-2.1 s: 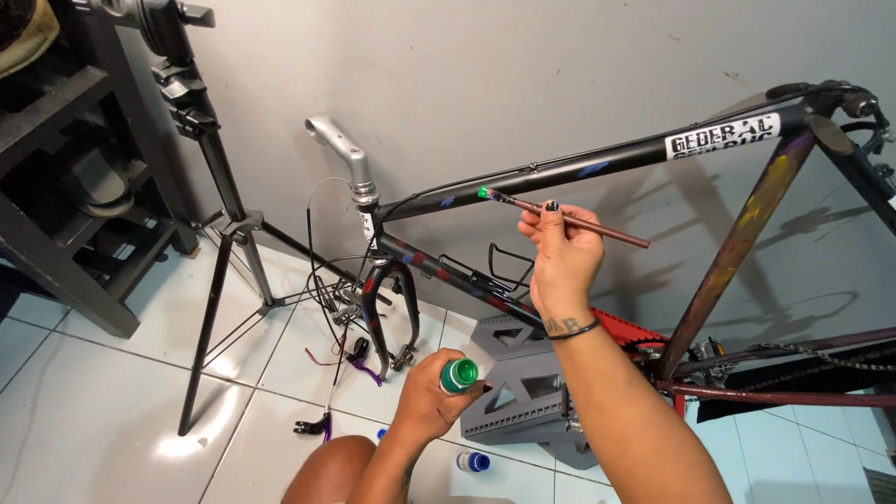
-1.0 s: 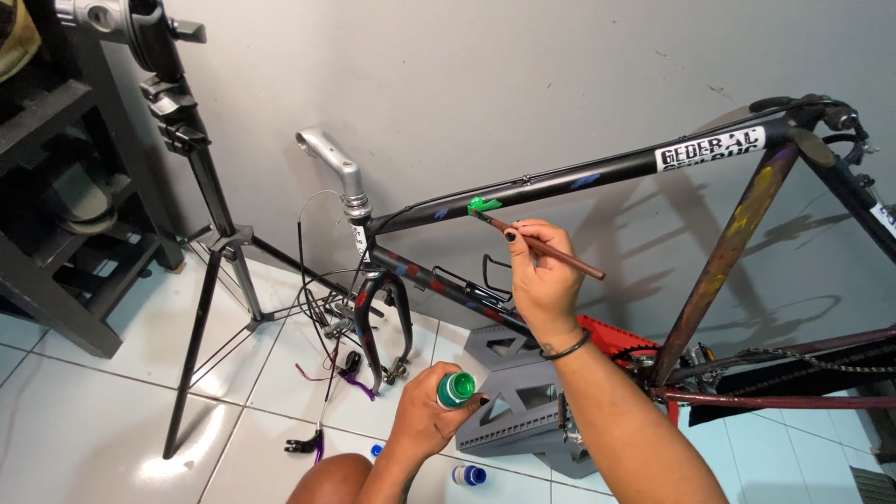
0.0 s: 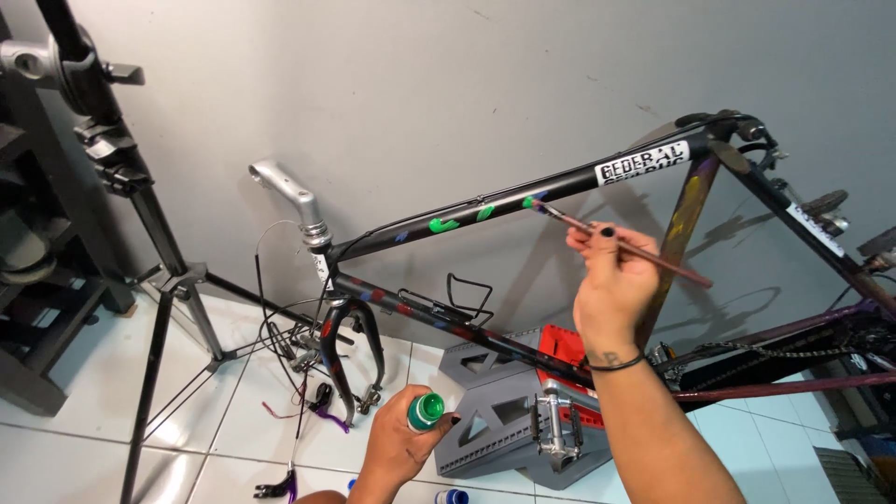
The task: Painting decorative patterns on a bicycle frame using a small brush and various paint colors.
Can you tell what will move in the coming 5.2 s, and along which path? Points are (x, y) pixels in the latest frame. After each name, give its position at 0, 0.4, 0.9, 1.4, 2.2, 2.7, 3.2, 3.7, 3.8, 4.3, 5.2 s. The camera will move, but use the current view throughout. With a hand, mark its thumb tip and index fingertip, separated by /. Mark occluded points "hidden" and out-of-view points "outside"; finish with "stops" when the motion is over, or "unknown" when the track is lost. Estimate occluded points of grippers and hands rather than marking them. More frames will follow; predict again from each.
small brown-handled paintbrush: (619, 244) (644, 237) (610, 267) (556, 266) (511, 295) (486, 262) (512, 271) (500, 264) (507, 277) (483, 275) (404, 288)
right hand: (604, 228)/(611, 231) (640, 221)/(639, 226) (598, 251)/(599, 253) (536, 261)/(549, 254) (496, 284)/(496, 283) (464, 255)/(465, 251) (492, 263)/(489, 263) (487, 256)/(485, 259) (490, 268)/(491, 267) (467, 266)/(469, 262) (406, 285)/(394, 289)

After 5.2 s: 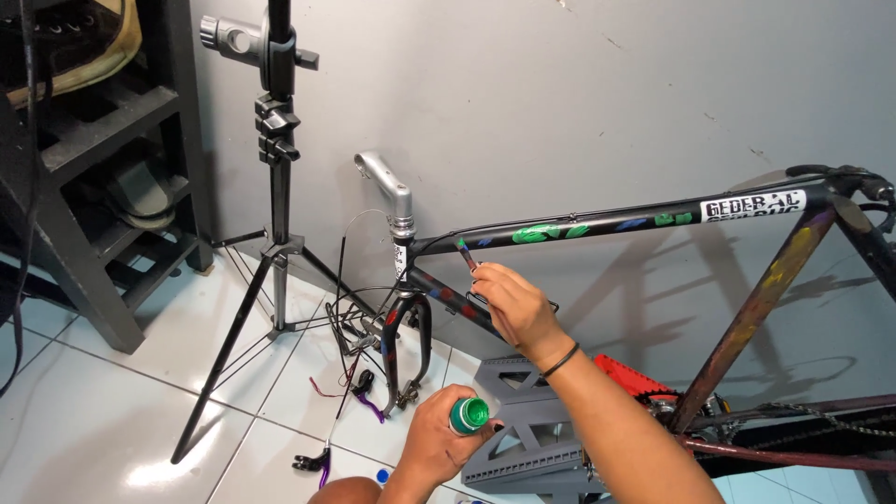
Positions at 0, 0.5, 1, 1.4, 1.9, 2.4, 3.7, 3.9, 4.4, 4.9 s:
small brown-handled paintbrush: (486, 291) (486, 297) (488, 290) (465, 286) (477, 294) (480, 292) (479, 293) (491, 296) (495, 308) (491, 321)
open green paint bottle: (468, 416) (463, 414) (454, 415) (413, 407) (407, 405) (409, 406) (416, 406) stops
left hand: (503, 424)/(478, 410) (497, 421)/(472, 411) (489, 419)/(464, 408) (449, 400)/(428, 400) (443, 399)/(424, 395) (445, 400)/(427, 396) (451, 403)/(431, 397) stops
right hand: (489, 288)/(477, 290) (489, 294)/(478, 299) (477, 284)/(480, 284) (454, 277)/(457, 279) (461, 277)/(459, 283) (466, 280)/(468, 286) (469, 285)/(472, 291) (483, 291)/(486, 292) (483, 302)/(485, 300) (484, 312)/(491, 315)

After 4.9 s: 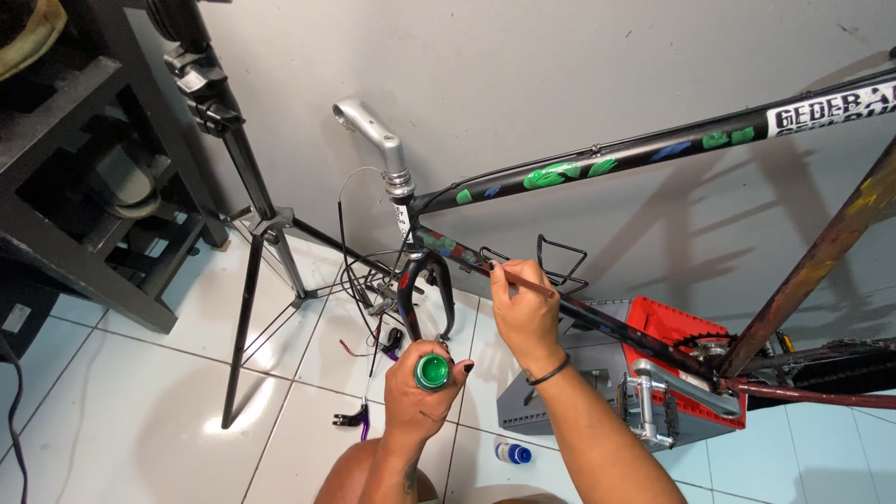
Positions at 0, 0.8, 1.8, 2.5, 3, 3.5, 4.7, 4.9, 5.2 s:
small brown-handled paintbrush: (507, 277) (518, 294) (575, 253) (586, 254) (618, 252) (609, 250) (514, 240) (523, 256) (579, 367)
right hand: (498, 268)/(507, 270) (511, 288)/(517, 287) (568, 237)/(566, 243) (565, 239)/(579, 239) (594, 227)/(605, 227) (589, 234)/(598, 232) (498, 232)/(508, 229) (514, 252)/(518, 244) (573, 356)/(576, 353)

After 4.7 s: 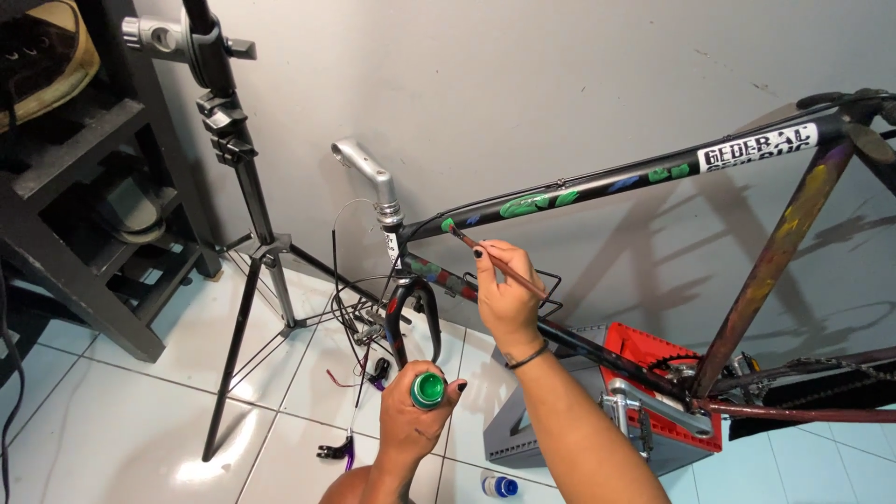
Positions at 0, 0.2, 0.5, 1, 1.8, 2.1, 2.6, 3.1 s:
small brown-handled paintbrush: (496, 262) (504, 276) (561, 386) (528, 344) (498, 366) (527, 358) (503, 371) (535, 376)
right hand: (482, 255)/(491, 252) (496, 272)/(499, 266) (555, 375)/(557, 373) (515, 329)/(517, 327) (494, 354)/(488, 356) (515, 347)/(519, 343) (502, 363)/(493, 364) (529, 372)/(533, 368)

